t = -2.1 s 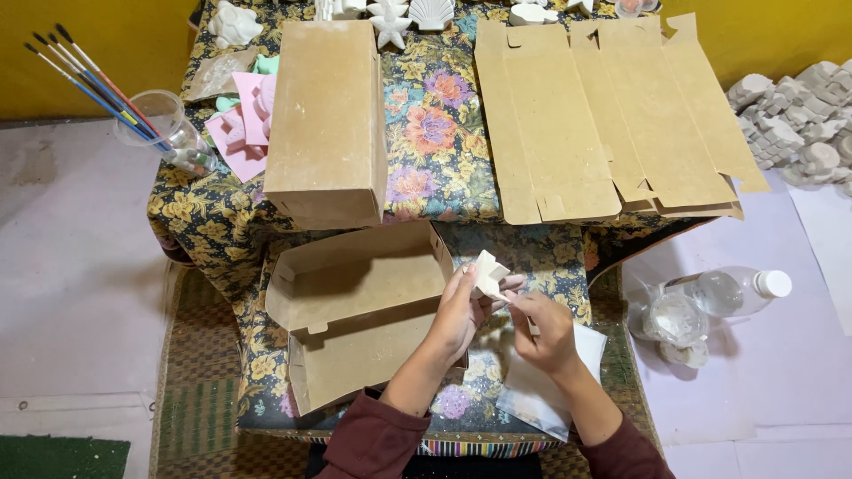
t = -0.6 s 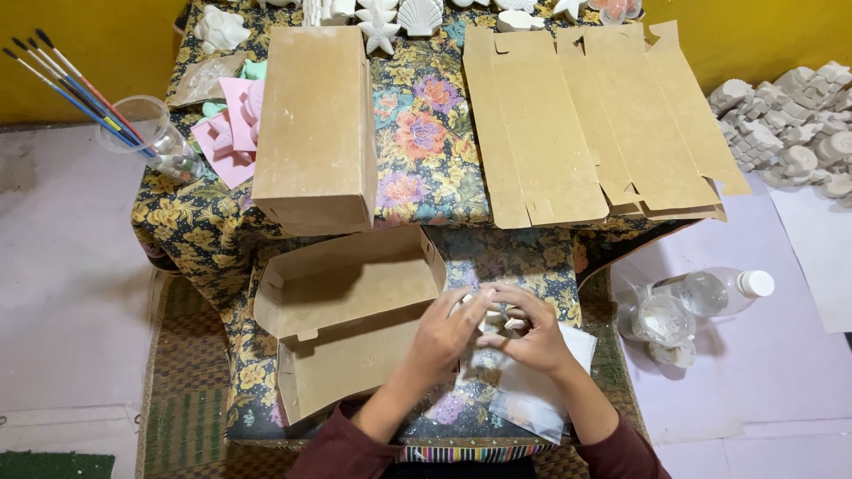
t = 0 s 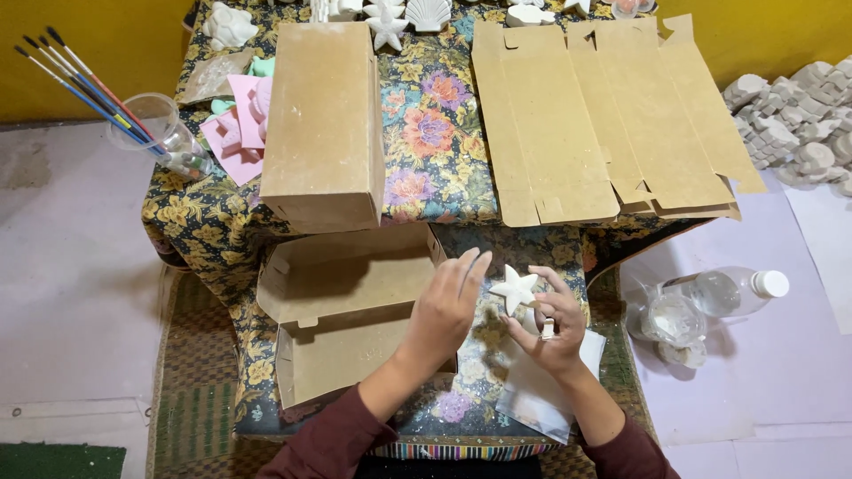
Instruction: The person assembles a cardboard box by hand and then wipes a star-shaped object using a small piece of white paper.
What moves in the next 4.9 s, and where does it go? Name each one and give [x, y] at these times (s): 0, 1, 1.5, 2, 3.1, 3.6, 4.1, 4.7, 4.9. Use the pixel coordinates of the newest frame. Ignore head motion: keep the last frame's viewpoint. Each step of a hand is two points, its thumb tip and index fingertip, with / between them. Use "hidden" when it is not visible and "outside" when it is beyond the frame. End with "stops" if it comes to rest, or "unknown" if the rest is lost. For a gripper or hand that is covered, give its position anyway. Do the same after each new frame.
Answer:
white plaster star: [514, 289] [489, 287] [490, 290] [484, 299] [491, 284] [492, 293] [502, 303] [486, 295] [488, 296]
small rolled paper stick: [547, 327] [520, 295] [522, 290] [514, 298] [507, 288] [530, 291] [532, 306] [509, 301] [508, 299]
left hand: [469, 281]/[488, 254] [488, 285]/[492, 280] [493, 288]/[495, 283] [485, 280]/[491, 302] [494, 298]/[494, 265] [496, 305]/[487, 271] [513, 321]/[503, 307] [479, 288]/[495, 302] [481, 287]/[497, 301]
right hand: [506, 316]/[534, 298] [523, 300]/[524, 296] [530, 299]/[532, 297] [521, 302]/[520, 300] [520, 302]/[521, 300] [514, 309]/[527, 283] [522, 323]/[524, 276] [516, 311]/[517, 311] [516, 311]/[519, 308]

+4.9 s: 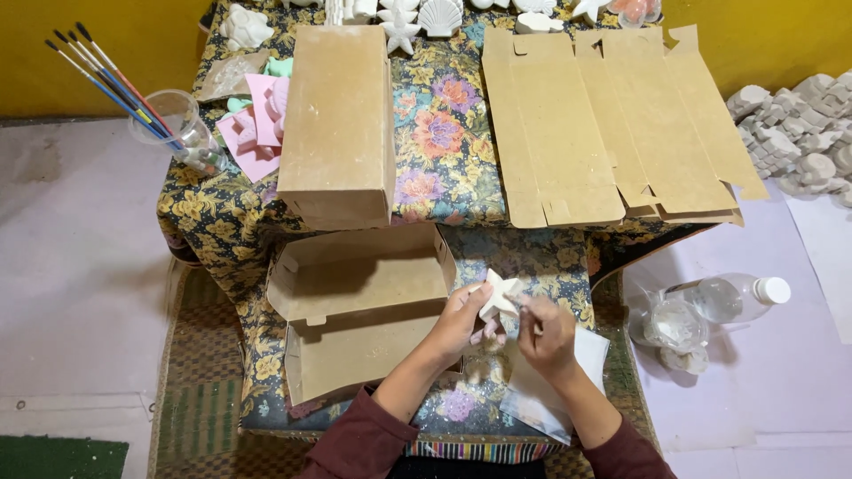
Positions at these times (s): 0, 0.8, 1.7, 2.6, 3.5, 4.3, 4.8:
left hand: [491, 285]/[506, 299] [488, 286]/[510, 291] [487, 285]/[507, 288] [470, 274]/[490, 294] [485, 276]/[500, 301] [474, 280]/[492, 297] [468, 278]/[503, 286]

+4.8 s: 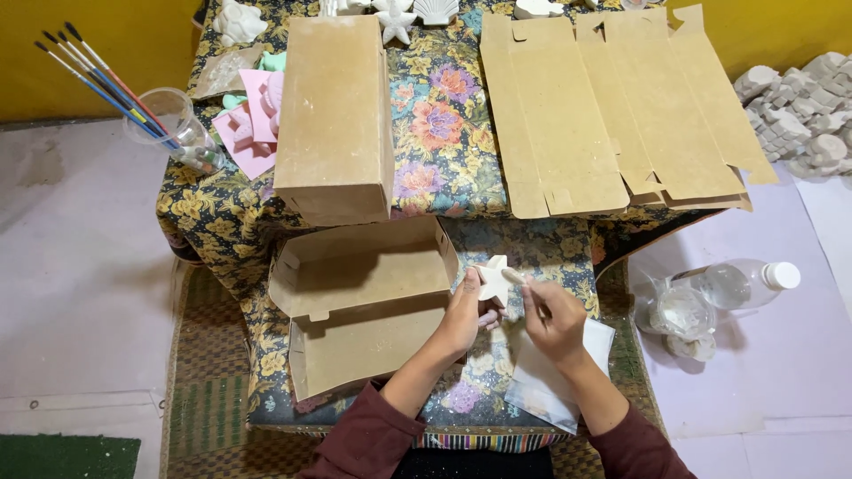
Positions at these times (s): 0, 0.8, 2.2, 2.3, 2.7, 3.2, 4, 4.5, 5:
small rolled paper stick: [515, 278] [514, 274] [514, 280] [514, 281] [515, 294] [501, 295] [516, 287] [517, 278] [506, 296]
left hand: [468, 270]/[504, 277] [471, 268]/[493, 286] [477, 270]/[493, 291] [477, 271]/[493, 294] [478, 271]/[497, 293] [469, 271]/[494, 293] [473, 269]/[499, 291] [476, 267]/[496, 289] [460, 263]/[491, 281]

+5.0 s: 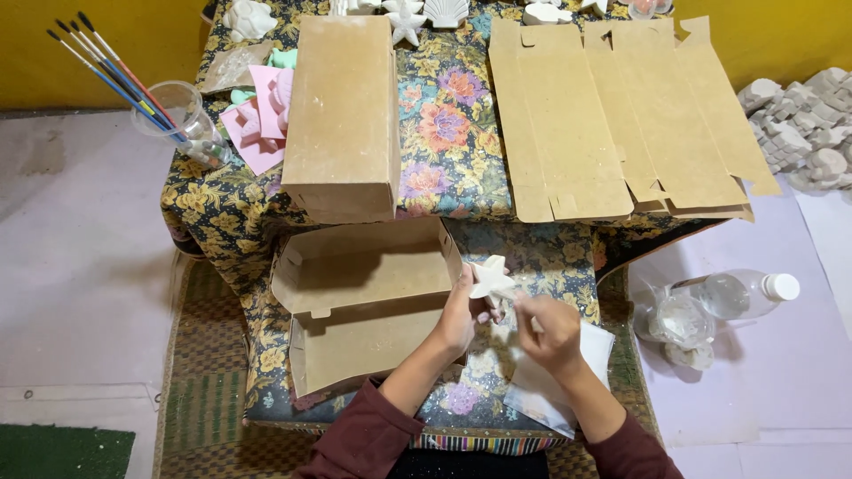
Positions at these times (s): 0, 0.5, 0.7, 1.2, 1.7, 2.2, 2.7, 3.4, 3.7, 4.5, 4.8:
white plaster star: [491, 279] [490, 278] [491, 283] [499, 282] [506, 286] [496, 279] [527, 285] [507, 274] [510, 273] [502, 275] [504, 278]
small rolled paper stick: [510, 298] [506, 299] [518, 282] [511, 299] [514, 282] [520, 277] [560, 269] [513, 289] [528, 278] [520, 280] [527, 285]
left hand: [466, 264]/[496, 283] [466, 264]/[493, 283] [469, 266]/[490, 288] [477, 265]/[493, 290] [483, 273]/[502, 296] [474, 272]/[490, 290] [534, 327]/[504, 258] [498, 281]/[504, 270] [506, 288]/[498, 253] [514, 301]/[502, 263] [517, 305]/[503, 267]
right hand: [521, 302]/[520, 308] [517, 304]/[516, 312] [527, 295]/[526, 298] [516, 305]/[514, 304] [520, 301]/[517, 301] [530, 289]/[527, 289] [536, 284]/[529, 265] [525, 304]/[525, 300] [534, 299]/[537, 297] [531, 298]/[530, 293] [541, 296]/[533, 294]

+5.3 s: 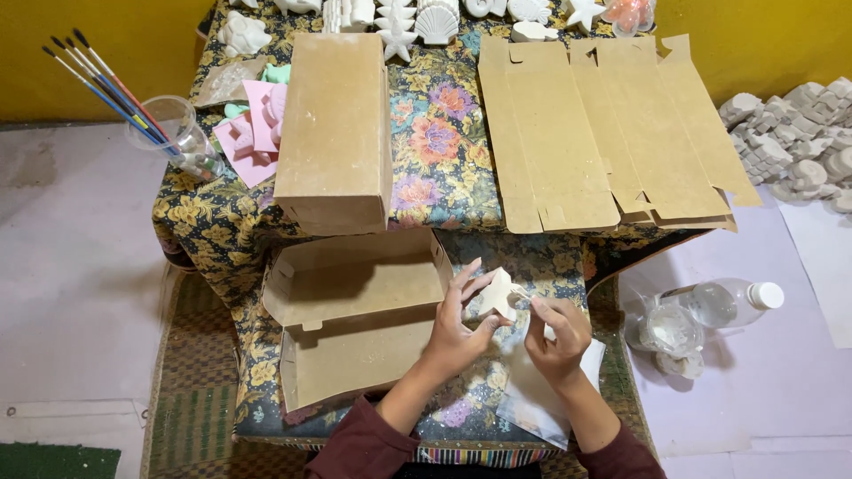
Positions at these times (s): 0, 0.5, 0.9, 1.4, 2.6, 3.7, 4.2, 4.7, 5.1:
white plaster star: [495, 294] [500, 295] [501, 292] [509, 308] [493, 277] [489, 283] [487, 286] [480, 287] [492, 290]
small rolled paper stick: [522, 295] [527, 297] [533, 280] [527, 291] [515, 288] [487, 297] [491, 304] [502, 318] [503, 302]
left hand: [503, 321]/[474, 263] [507, 321]/[478, 264] [502, 313]/[501, 281] [515, 325]/[508, 288] [476, 275]/[491, 273] [475, 273]/[495, 274] [466, 277]/[478, 271] [457, 271]/[485, 264] [474, 274]/[503, 270]
right hand: [531, 307]/[526, 309] [535, 302]/[531, 300] [541, 298]/[542, 292] [531, 306]/[530, 300] [521, 309]/[523, 302] [505, 317]/[502, 310] [506, 320]/[503, 313] [513, 327]/[515, 322] [518, 319]/[518, 313]

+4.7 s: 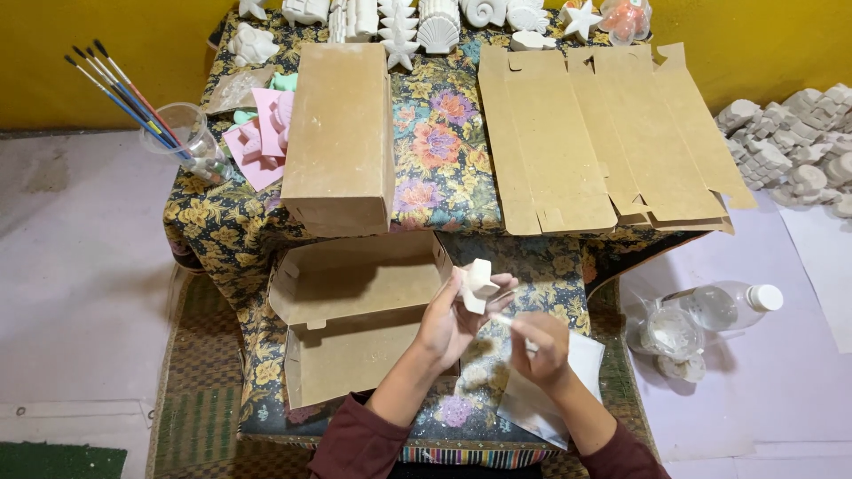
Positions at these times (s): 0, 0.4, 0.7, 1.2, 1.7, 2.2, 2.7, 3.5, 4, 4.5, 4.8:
white plaster star: [478, 286] [491, 289] [490, 296] [487, 324] [479, 304] [477, 312] [467, 304] stops
small rolled paper stick: [501, 318] [502, 303] [489, 319] [498, 334] [492, 323] [497, 297] [491, 312] [480, 312] [474, 318] [480, 311] [472, 319]
left hand: [456, 270]/[483, 264] [472, 274]/[501, 271] [482, 285]/[497, 269] [484, 284]/[506, 302] [459, 271]/[510, 267] [463, 277]/[512, 277] [452, 269]/[497, 265] [455, 276]/[499, 274] stops
right hand: [511, 327]/[513, 322] [517, 319]/[517, 312] [506, 329]/[505, 328] [507, 324]/[506, 317] [499, 326]/[496, 321] [509, 314]/[504, 308] [505, 320]/[501, 315] [491, 326]/[488, 325] [496, 327]/[488, 322] [492, 326]/[488, 322] [489, 327]/[480, 320]

